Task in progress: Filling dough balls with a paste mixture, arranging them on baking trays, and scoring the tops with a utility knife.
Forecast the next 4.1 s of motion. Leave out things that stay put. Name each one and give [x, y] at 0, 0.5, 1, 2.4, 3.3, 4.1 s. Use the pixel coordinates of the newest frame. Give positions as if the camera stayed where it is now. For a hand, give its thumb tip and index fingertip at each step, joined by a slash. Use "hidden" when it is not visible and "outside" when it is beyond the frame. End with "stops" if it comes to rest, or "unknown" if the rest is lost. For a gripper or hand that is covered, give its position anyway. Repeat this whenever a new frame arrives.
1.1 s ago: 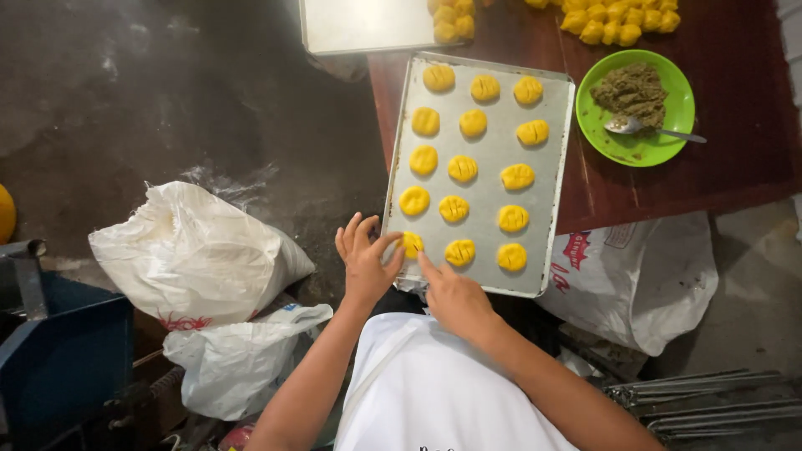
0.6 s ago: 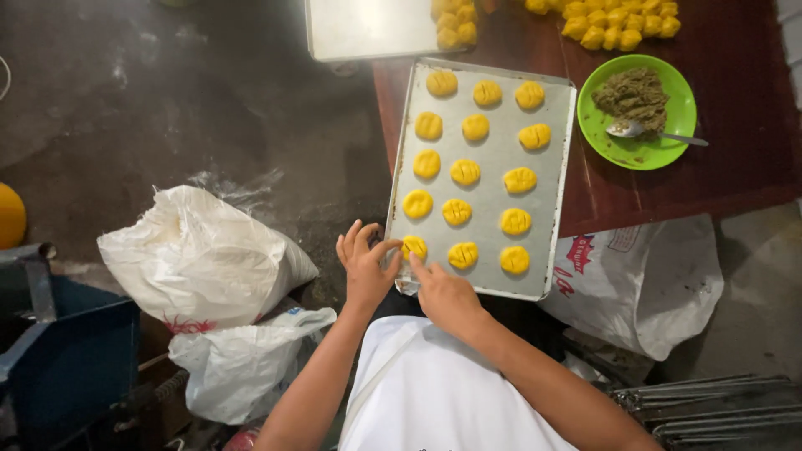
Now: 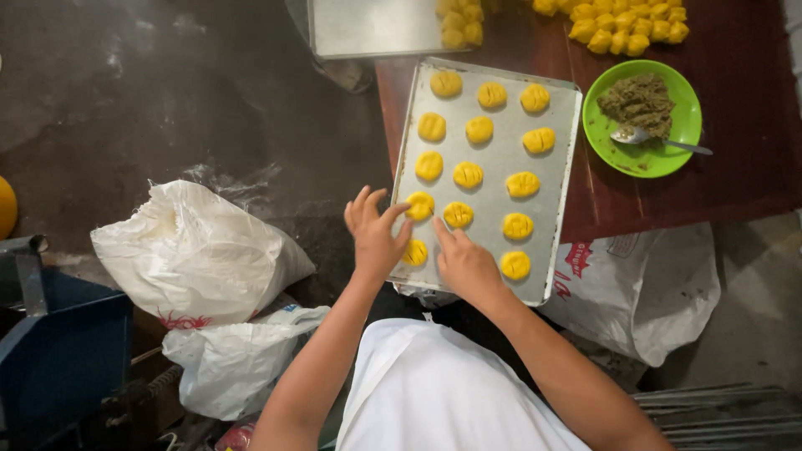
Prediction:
yellow utility knife: [437, 220] [428, 209] [419, 214] [427, 168] [448, 141] [433, 146]
left hand: [409, 224]/[407, 211] [413, 209]/[412, 198] [406, 209]/[401, 203] [416, 175]/[416, 162] [429, 130]/[427, 115] [416, 127]/[416, 118]
right hand: [445, 255]/[435, 222] [439, 247]/[429, 213] [434, 249]/[421, 216] [439, 203]/[430, 172] [455, 173]/[449, 145] [447, 177]/[438, 149]

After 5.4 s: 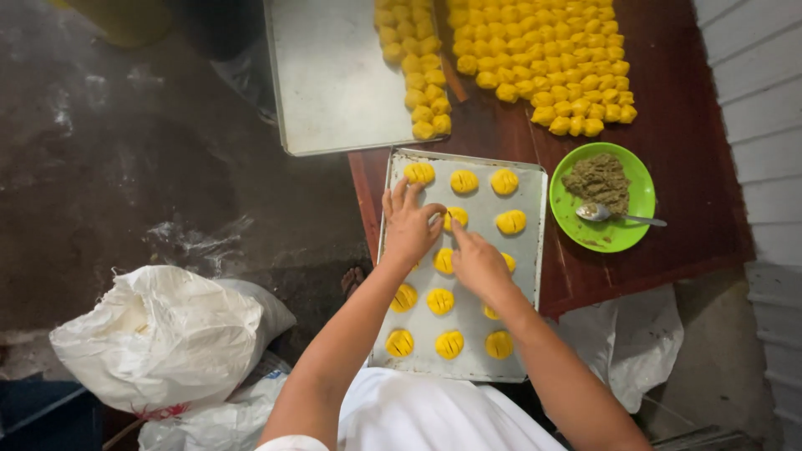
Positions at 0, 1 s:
yellow utility knife: [452, 220] [551, 375]
left hand: [440, 221]/[440, 215] [371, 313]/[376, 306]
right hand: [462, 260]/[455, 226] [545, 352]/[550, 339]

